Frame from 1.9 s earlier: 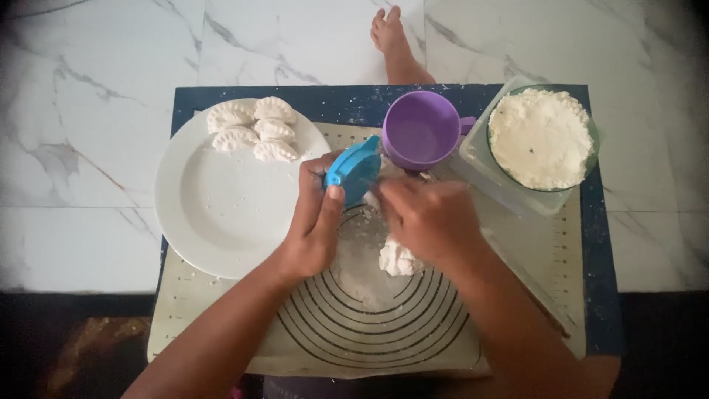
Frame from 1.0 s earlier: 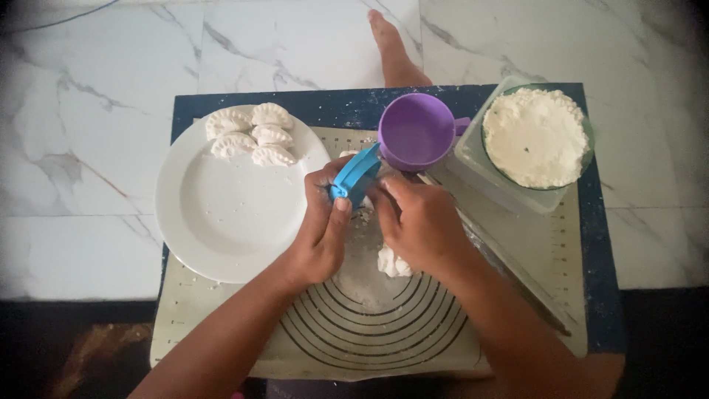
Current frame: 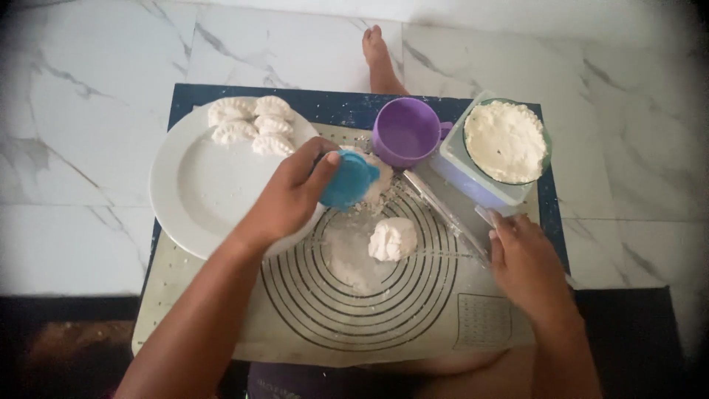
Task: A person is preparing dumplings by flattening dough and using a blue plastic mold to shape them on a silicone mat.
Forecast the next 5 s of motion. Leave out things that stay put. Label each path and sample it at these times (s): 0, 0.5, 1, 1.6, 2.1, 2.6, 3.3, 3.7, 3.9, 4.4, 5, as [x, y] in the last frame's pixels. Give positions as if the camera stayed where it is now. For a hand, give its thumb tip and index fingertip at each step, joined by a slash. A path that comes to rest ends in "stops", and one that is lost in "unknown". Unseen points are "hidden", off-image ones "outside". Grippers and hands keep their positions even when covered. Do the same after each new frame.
blue plastic dumpling mold: [347, 181] [325, 287] stops
white dough ball: [392, 239] [383, 243] [349, 215] [391, 244] [383, 253] [381, 246] [358, 261] [362, 243] [359, 245] [377, 250] [353, 243]
translucent plastic knife: [525, 245] [529, 260] stops
left hand: [330, 151]/[345, 159] [347, 270]/[348, 275] [317, 285]/[329, 280] [331, 182]/[344, 175] [327, 166]/[342, 162] [327, 161]/[342, 159] [326, 159]/[342, 156] [328, 156]/[345, 154] [328, 158]/[343, 154] [326, 162]/[343, 157] [330, 156]/[348, 154]
right hand: [492, 236]/[490, 215] [386, 257]/[377, 221] [339, 226]/[356, 199] [386, 252]/[398, 218] [370, 245]/[376, 247] [371, 239]/[378, 244] [343, 265]/[348, 253] [349, 236]/[362, 244] [348, 233]/[358, 243] [384, 260]/[376, 225] [341, 237]/[355, 244]

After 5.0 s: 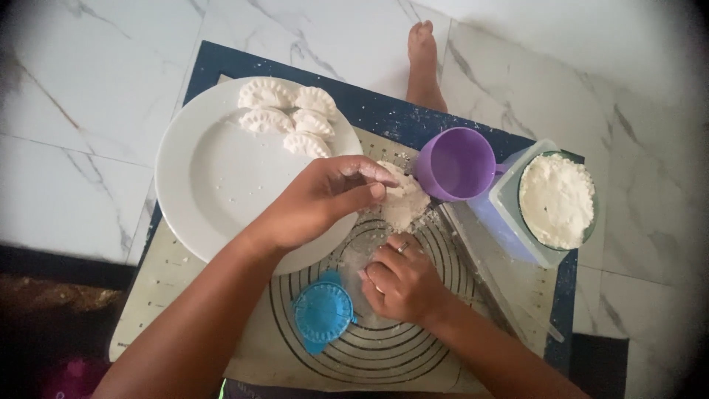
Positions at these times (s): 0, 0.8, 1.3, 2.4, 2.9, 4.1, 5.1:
white dough ball: [382, 286] [398, 288] [381, 291] [452, 179] [539, 137] [551, 148] [505, 176]
left hand: [384, 189]/[397, 186] [383, 202]/[394, 199] [384, 199]/[397, 193] [375, 197]/[389, 192] [374, 200]/[390, 195] [372, 193]/[386, 183] [372, 187]/[383, 178]
right hand: [361, 266]/[371, 274] [393, 293]/[385, 269] [365, 272]/[373, 278] [442, 197]/[441, 164] [547, 157]/[581, 109] [530, 150]/[588, 143] [572, 168]/[523, 144]

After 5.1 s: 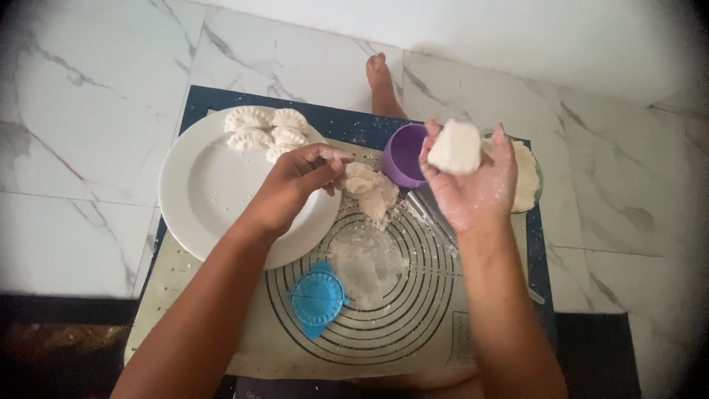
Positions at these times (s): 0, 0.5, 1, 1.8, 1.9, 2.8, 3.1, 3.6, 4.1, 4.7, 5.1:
white dough ball: [455, 147] [416, 192] [416, 173] [419, 205] [423, 193] [421, 204] [412, 171] [422, 195] [415, 166] [418, 205] [408, 175]
right hand: [504, 130]/[464, 118] [423, 159]/[418, 164] [451, 151]/[426, 138] [425, 172]/[418, 182] [439, 162]/[422, 171] [434, 162]/[429, 189] [443, 154]/[418, 140] [443, 155]/[419, 164] [442, 152]/[422, 135] [432, 161]/[417, 183] [433, 153]/[409, 138]

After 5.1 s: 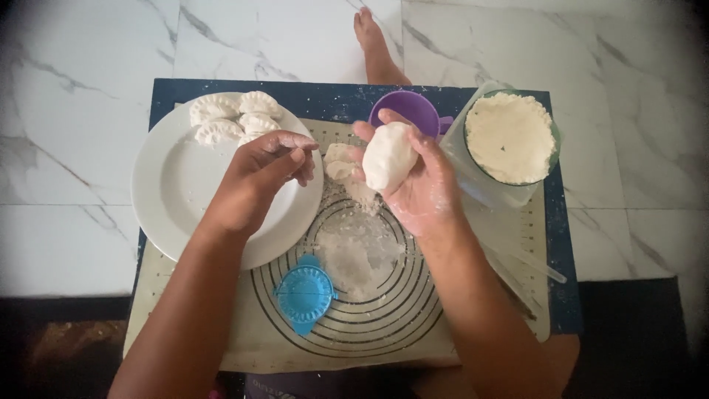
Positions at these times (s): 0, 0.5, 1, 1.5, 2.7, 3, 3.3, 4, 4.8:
white dough ball: [389, 157] [406, 184] [390, 159] [406, 177] [418, 189] [415, 200] [409, 203] [368, 163] [391, 175]
right hand: [414, 129]/[388, 114] [415, 146]/[402, 155] [427, 131]/[389, 117] [421, 141]/[398, 138] [427, 141]/[419, 161] [419, 155]/[418, 178] [412, 158]/[412, 185] [392, 146]/[367, 124] [406, 140]/[385, 129]

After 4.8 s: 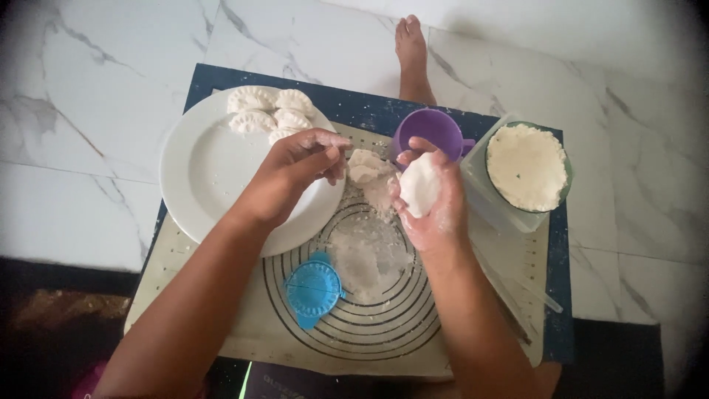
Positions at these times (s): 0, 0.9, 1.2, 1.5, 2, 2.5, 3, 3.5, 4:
white dough ball: [420, 184] [434, 192] [414, 189] [413, 199] [401, 186] [366, 166] [371, 181] [362, 192] [360, 187]
left hand: [335, 151]/[351, 147] [336, 154]/[351, 149] [338, 155]/[352, 150] [336, 153]/[350, 149] [387, 222]/[393, 158] [378, 198]/[364, 145] [376, 204]/[389, 165] [381, 195]/[395, 178] [383, 193]/[388, 186]
right hand: [441, 154]/[419, 141] [473, 162]/[431, 134] [441, 165]/[422, 139] [454, 153]/[418, 165] [457, 148]/[418, 144] [503, 190]/[452, 115] [501, 199]/[451, 115] [492, 207]/[437, 122] [498, 196]/[428, 122]

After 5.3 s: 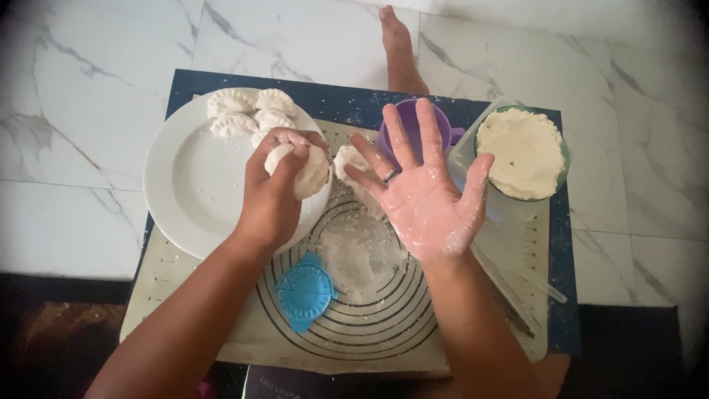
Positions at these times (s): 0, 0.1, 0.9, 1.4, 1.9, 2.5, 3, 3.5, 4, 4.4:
white dough ball: [299, 170] [300, 170] [353, 189] [416, 178] [366, 230] [375, 196] [375, 196] [362, 199] [368, 192] [387, 176]
left hand: [301, 152]/[303, 143] [303, 155]/[303, 146] [301, 180]/[365, 152] [299, 157]/[337, 137] [362, 229]/[342, 143] [288, 224]/[329, 139] [299, 244]/[329, 134] [350, 248]/[319, 133] [337, 236]/[317, 138] [327, 166]/[327, 183]
right hand: [489, 157]/[423, 104] [490, 157]/[421, 106] [326, 210]/[352, 146] [424, 176]/[408, 137] [377, 190]/[354, 206] [412, 171]/[367, 164] [402, 170]/[366, 157] [387, 198]/[367, 161] [399, 177]/[365, 151] [422, 152]/[389, 136]

